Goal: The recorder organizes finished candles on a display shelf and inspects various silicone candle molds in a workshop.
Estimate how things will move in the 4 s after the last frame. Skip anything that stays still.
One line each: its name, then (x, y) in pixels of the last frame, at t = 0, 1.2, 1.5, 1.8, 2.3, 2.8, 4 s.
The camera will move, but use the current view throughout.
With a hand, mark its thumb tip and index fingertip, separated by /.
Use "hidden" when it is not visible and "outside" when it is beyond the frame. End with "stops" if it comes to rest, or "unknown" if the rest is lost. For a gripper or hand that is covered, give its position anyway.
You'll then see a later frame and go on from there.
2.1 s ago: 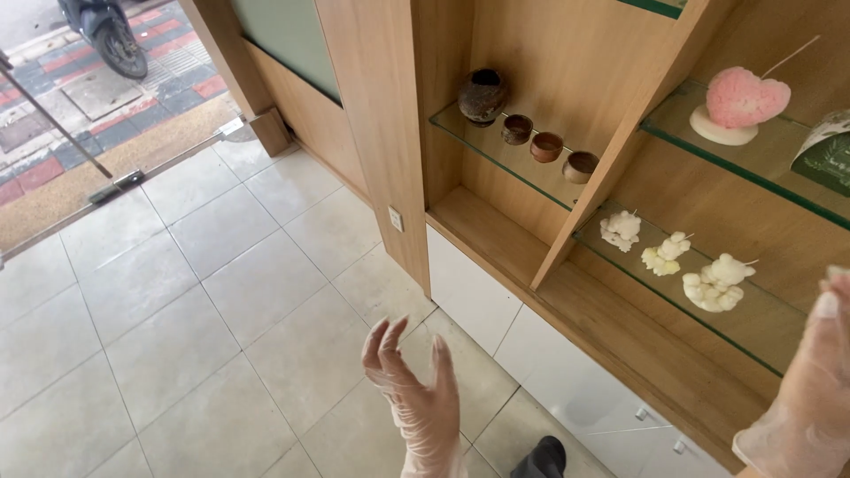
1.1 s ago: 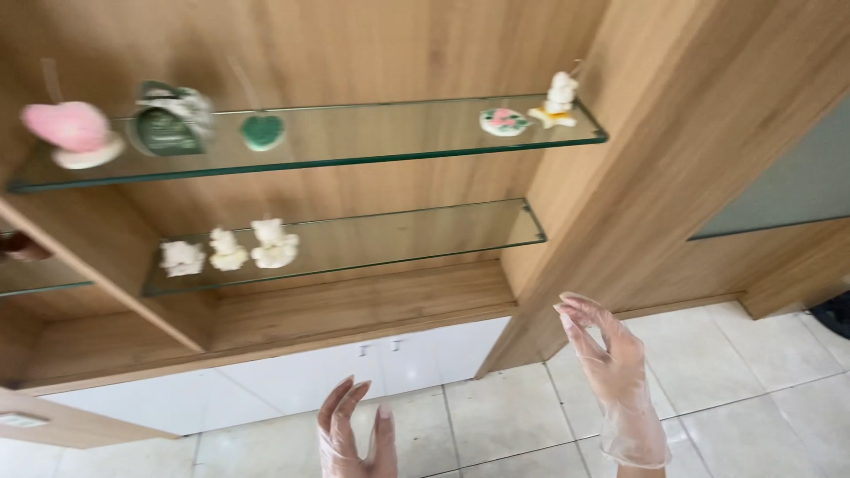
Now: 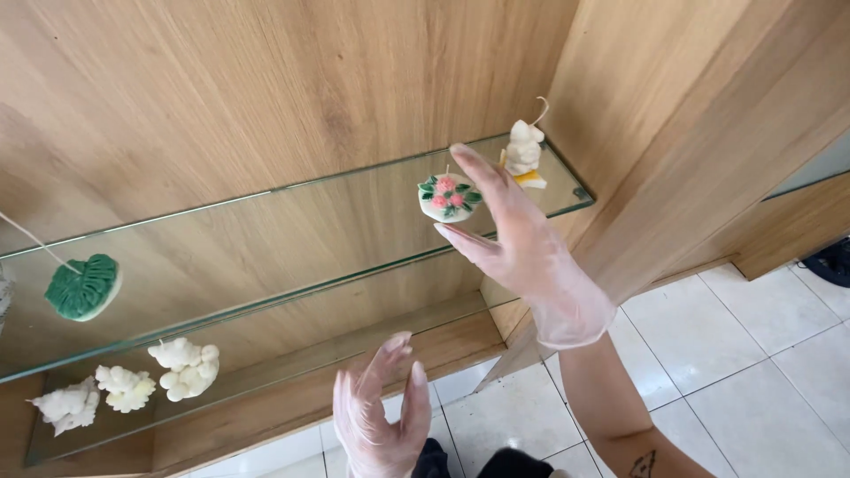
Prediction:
round white candle with pink flowers and green leaves: (448, 198) (446, 181) (448, 185) (452, 193) (464, 189) (472, 193) (439, 169)
left hand: (410, 366)/(389, 343) (440, 202)/(394, 157) (447, 207)/(413, 156) (454, 210)/(444, 183) (443, 207)/(453, 197) (442, 201)/(459, 199) (422, 146)/(422, 143)
right hand: (443, 231)/(458, 153) (447, 226)/(454, 118) (443, 220)/(450, 126) (449, 212)/(451, 136) (450, 199)/(485, 161) (462, 194)/(494, 176) (445, 207)/(459, 120)

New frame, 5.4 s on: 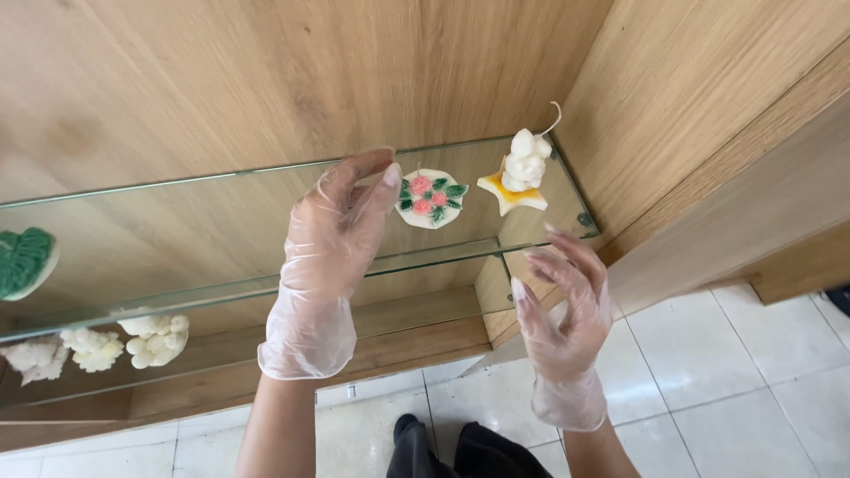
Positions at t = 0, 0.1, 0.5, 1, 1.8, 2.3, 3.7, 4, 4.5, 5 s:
left hand: (394, 183)/(391, 161) (385, 179)/(379, 156) (256, 359)/(246, 330) outside/(224, 476) outside outside outside outside outside outside
right hand: (513, 281)/(534, 257) (514, 289)/(536, 265) (513, 294)/(526, 279) (437, 329)/(443, 314) (314, 449)/(304, 421) (225, 475)/(216, 450) outside outside outside outside

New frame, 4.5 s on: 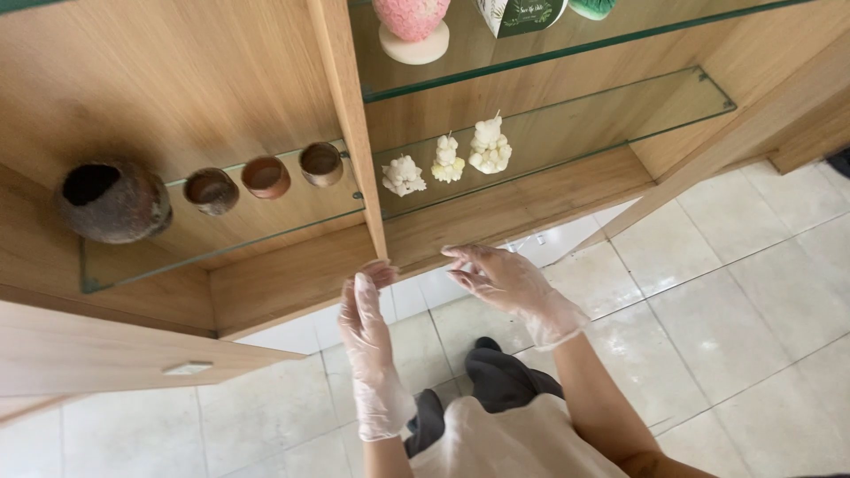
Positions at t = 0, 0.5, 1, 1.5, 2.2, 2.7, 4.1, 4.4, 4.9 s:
left hand: (368, 279)/(386, 268) (382, 283)/(388, 273) (345, 289)/(352, 269) (293, 305)/(340, 257) (293, 293)/(325, 252) (291, 291)/(315, 262) (267, 309)/(304, 278) (270, 322)/(304, 292) (273, 348)/(298, 310)
right hand: (455, 279)/(446, 252) (461, 296)/(453, 274) (461, 295)/(456, 275) (467, 297)/(460, 283) (467, 295)/(459, 255) (465, 293)/(454, 261) (424, 225)/(458, 144) (421, 226)/(452, 149) (508, 196)/(530, 172)

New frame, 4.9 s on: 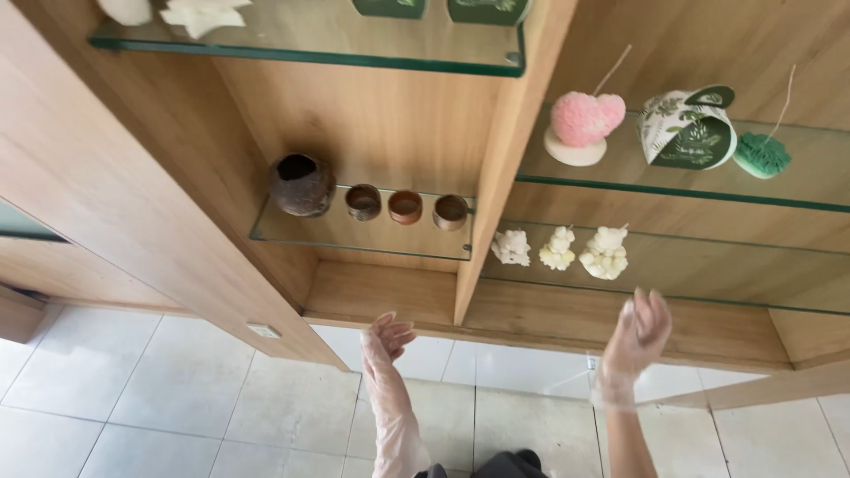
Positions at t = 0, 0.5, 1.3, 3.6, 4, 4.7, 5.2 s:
left hand: (367, 337)/(395, 317) (338, 353)/(371, 327) (370, 321)/(387, 314) (799, 410)/(829, 444) outside outside outside
right hand: (625, 307)/(656, 294) (630, 324)/(643, 310) (618, 306)/(620, 278) outside outside outside outside

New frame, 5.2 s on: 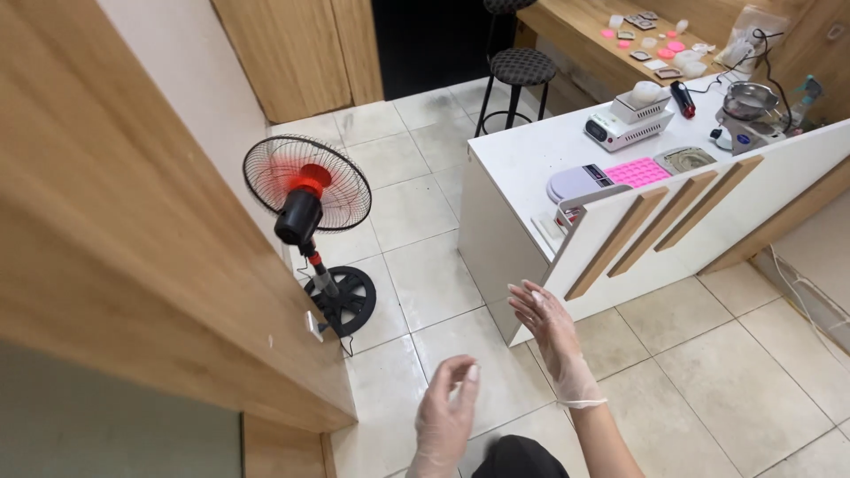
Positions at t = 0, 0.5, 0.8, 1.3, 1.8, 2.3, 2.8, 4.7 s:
round white silicone mold with holes: (645, 92) (645, 92) (645, 92) (645, 92) (645, 92) (645, 92) (645, 92) (664, 88)
left hand: (475, 379)/(474, 365) (412, 166)/(414, 163) (409, 95)/(411, 94) (458, 63)/(451, 64) (502, 53)/(498, 53) (504, 42)/(505, 43) (516, 45)/(517, 44) (653, 59)/(656, 64)
right hand: (540, 294)/(526, 285) (468, 130)/(462, 127) (449, 73)/(444, 70) (487, 58)/(488, 61) (532, 57)/(534, 65) (533, 70)/(535, 78) (546, 69)/(548, 78) (659, 73)/(687, 79)

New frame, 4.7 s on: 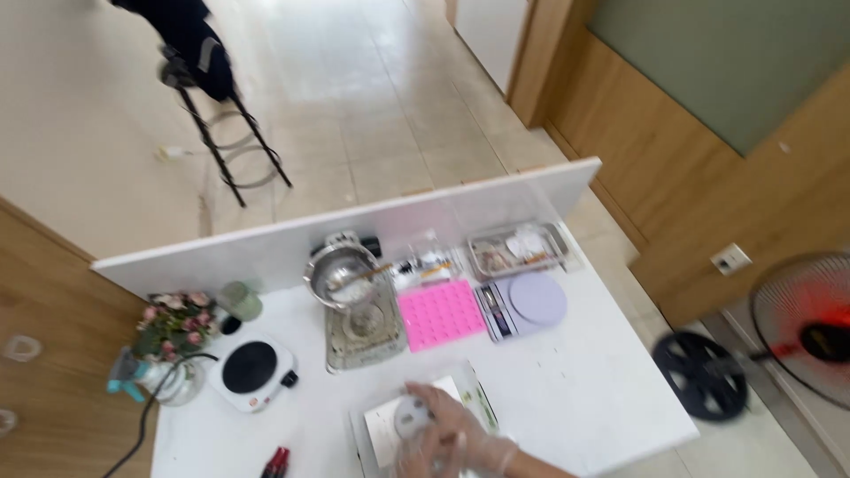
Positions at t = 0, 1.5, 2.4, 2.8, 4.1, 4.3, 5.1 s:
round white silicone mold with holes: (414, 418) (482, 322) (445, 450) outside hidden hidden hidden
left hand: (459, 436)/(454, 428) (519, 406)/(513, 400) outside/(430, 460) outside unknown
right hand: (424, 442)/(408, 384) (493, 332)/(476, 301) outside/(432, 434) outside/(394, 458) unknown

